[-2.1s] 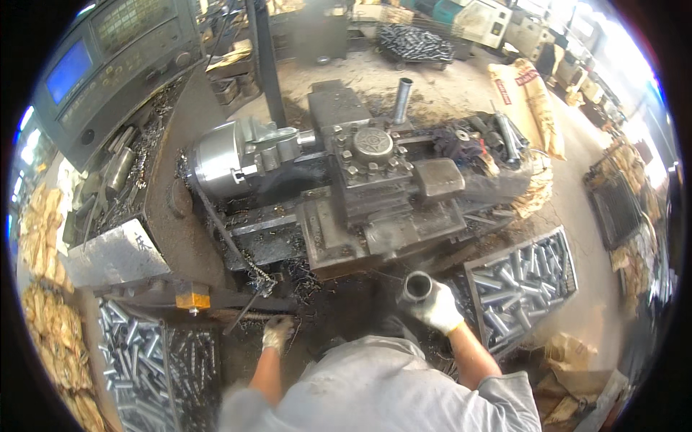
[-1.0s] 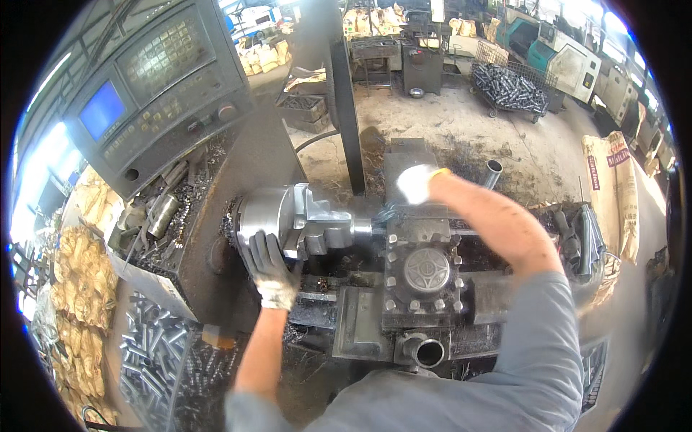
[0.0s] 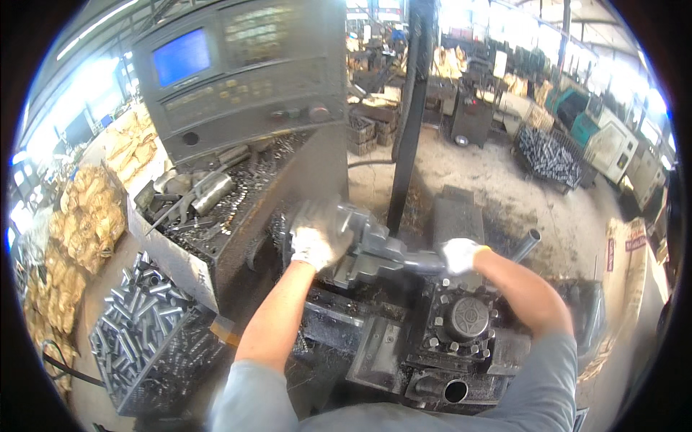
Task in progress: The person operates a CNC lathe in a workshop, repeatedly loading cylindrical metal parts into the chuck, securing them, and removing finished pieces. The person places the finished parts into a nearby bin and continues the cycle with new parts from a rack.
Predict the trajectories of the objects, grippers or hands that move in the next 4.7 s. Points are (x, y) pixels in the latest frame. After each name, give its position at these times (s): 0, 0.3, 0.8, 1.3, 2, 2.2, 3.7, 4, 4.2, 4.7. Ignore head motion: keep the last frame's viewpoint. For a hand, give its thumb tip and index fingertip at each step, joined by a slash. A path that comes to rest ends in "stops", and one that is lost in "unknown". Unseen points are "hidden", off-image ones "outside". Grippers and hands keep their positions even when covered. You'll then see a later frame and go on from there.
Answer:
steel tube: (443, 389) (443, 389) (443, 389) (443, 389) (442, 384) (431, 360) (427, 263) (415, 262) (416, 259) (409, 264)
steel tube: (427, 262) (446, 253) (372, 364) outside hidden hidden hidden hidden hidden hidden
metal split sleeve: hidden (463, 253) (377, 371) (374, 365) (374, 365) hidden hidden hidden hidden hidden
metal split sleeve: hidden hidden hidden hidden (332, 371) (346, 384) hidden hidden hidden hidden
left hand: (346, 231)/(335, 197) (364, 238)/(345, 199) (365, 371)/(377, 354) (345, 370)/(352, 357) (338, 346)/(352, 353) (352, 363)/(367, 371) (341, 331)/(340, 313) (227, 349)/(238, 349) (211, 344)/(224, 350) (224, 340)/(227, 342)
right hand: (442, 277)/(447, 262) (471, 284)/(486, 244) (363, 392)/(372, 374) outside (440, 392)/(477, 364) (415, 384)/(441, 363) (442, 278)/(441, 258) (420, 281)/(426, 264) (419, 278)/(413, 257) (433, 265)/(435, 238)

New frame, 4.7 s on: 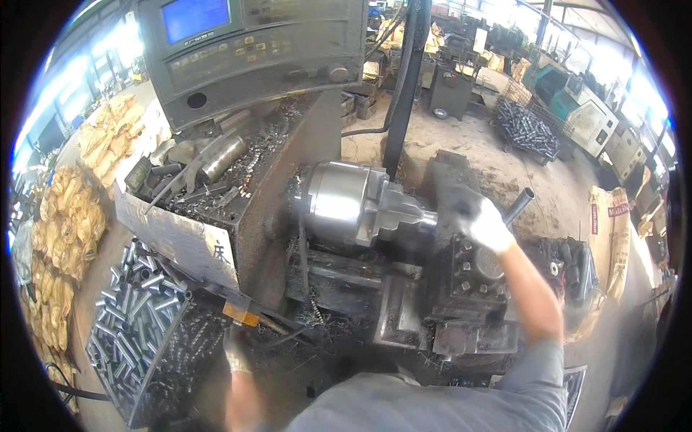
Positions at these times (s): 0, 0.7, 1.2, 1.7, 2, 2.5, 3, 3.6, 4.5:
left hand: (234, 324)/(237, 326) (310, 108)/(299, 70) (292, 381)/(276, 370) outside unknown
right hand: (450, 217)/(448, 193) (410, 346)/(401, 334) (377, 355)/(367, 346) outside outside outside unknown

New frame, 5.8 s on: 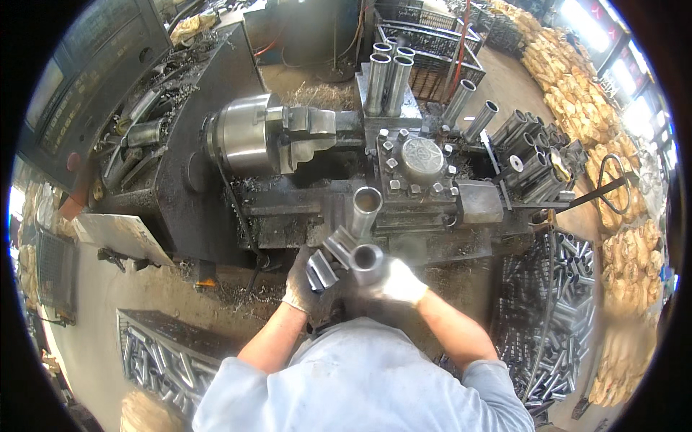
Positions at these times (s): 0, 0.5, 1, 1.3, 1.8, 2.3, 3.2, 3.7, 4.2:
steel tube: (369, 265) (421, 241) stops
steel tube: (364, 213) (344, 202) (282, 238) (311, 215) (358, 124) (356, 134) (344, 128) stops
metal split sleeve: (321, 271) (347, 251) (276, 244) (304, 221) hidden hidden hidden hidden hidden
metal split sleeve: (342, 246) (337, 238) (332, 228) (317, 215) hidden hidden hidden hidden hidden
left hand: (301, 244)/(329, 250) (364, 214)/(341, 183) (246, 219)/(287, 214) (268, 218)/(298, 187) (258, 274)/(260, 268) (202, 298)/(212, 298) (198, 293)/(206, 296) (178, 266)/(163, 263) (112, 137)/(95, 127)
right hand: (368, 291)/(368, 272) (408, 284)/(409, 278) (335, 235)/(343, 233) (304, 241)/(320, 222) (388, 128)/(381, 115) (376, 152)/(384, 142) (438, 125)/(437, 104) (493, 192)/(495, 181) (499, 251)/(502, 235)

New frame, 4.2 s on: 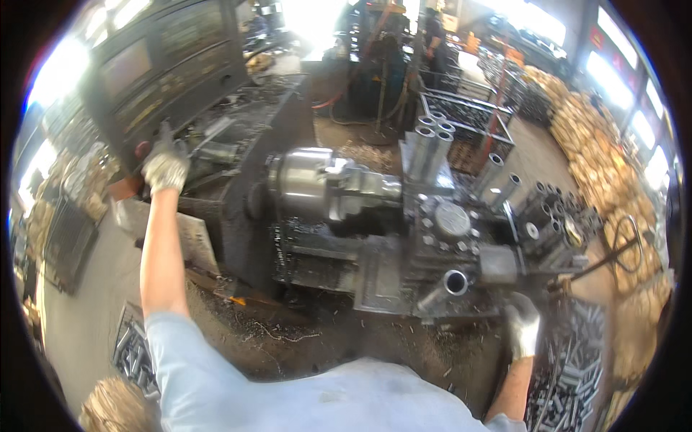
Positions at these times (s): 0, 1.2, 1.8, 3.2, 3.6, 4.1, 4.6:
steel tube: (443, 292) outside hidden hidden hidden hidden hidden
left hand: (183, 143)/(169, 128) outside outside unknown
right hand: (510, 307)/(514, 294) outside unknown

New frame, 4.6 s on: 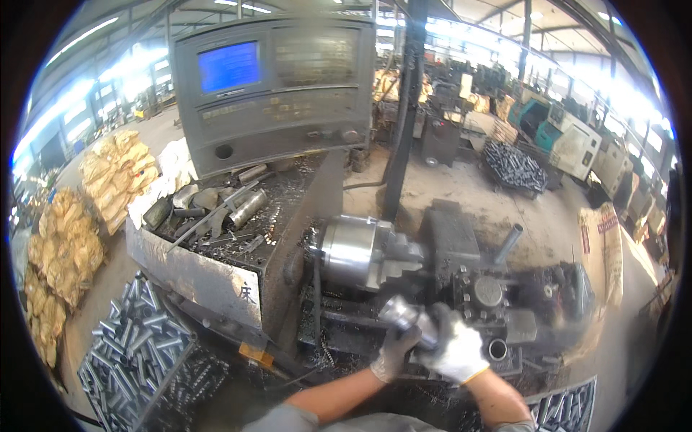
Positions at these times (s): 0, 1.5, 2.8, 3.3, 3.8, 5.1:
steel tube: (495, 351) (488, 352) (440, 253) (431, 262) (427, 263) hidden
metal split sleeve: (424, 328) (403, 381) hidden hidden hidden hidden
left hand: (419, 326)/(414, 303) (405, 361)/(420, 363) (381, 336)/(372, 324) (236, 363)/(249, 366) (240, 363)/(244, 362) unknown
right hand: (426, 347)/(443, 307) (464, 367)/(477, 346) (460, 257)/(459, 248) (436, 279)/(437, 265) (448, 257)/(444, 235) outside

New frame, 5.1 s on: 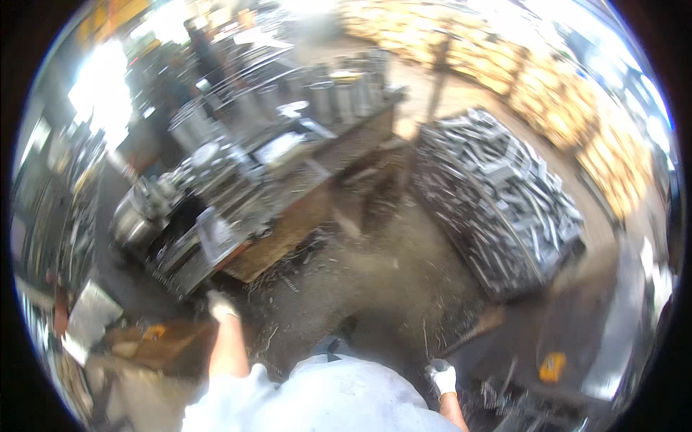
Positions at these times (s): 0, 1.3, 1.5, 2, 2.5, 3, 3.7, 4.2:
steel tube: hidden hidden hidden (494, 164) (368, 191) (183, 220) (194, 211) (194, 211)
steel tube: hidden hidden hidden (497, 181) (413, 206) (261, 107) (213, 121) (215, 120)
left hand: (225, 286)/(229, 288) (440, 226)/(435, 228) (449, 219)/(444, 222) (458, 192)/(461, 211) (360, 201)/(359, 202) (205, 223)/(194, 224) (179, 237)/(154, 223) (151, 215)/(136, 195)
right hand: (425, 365)/(429, 360) (509, 195)/(514, 189) (499, 172)/(502, 173) (491, 177)/(494, 179) (418, 203)/(409, 200) (267, 89)/(255, 71) (208, 116)/(200, 102) (191, 185)/(192, 178)

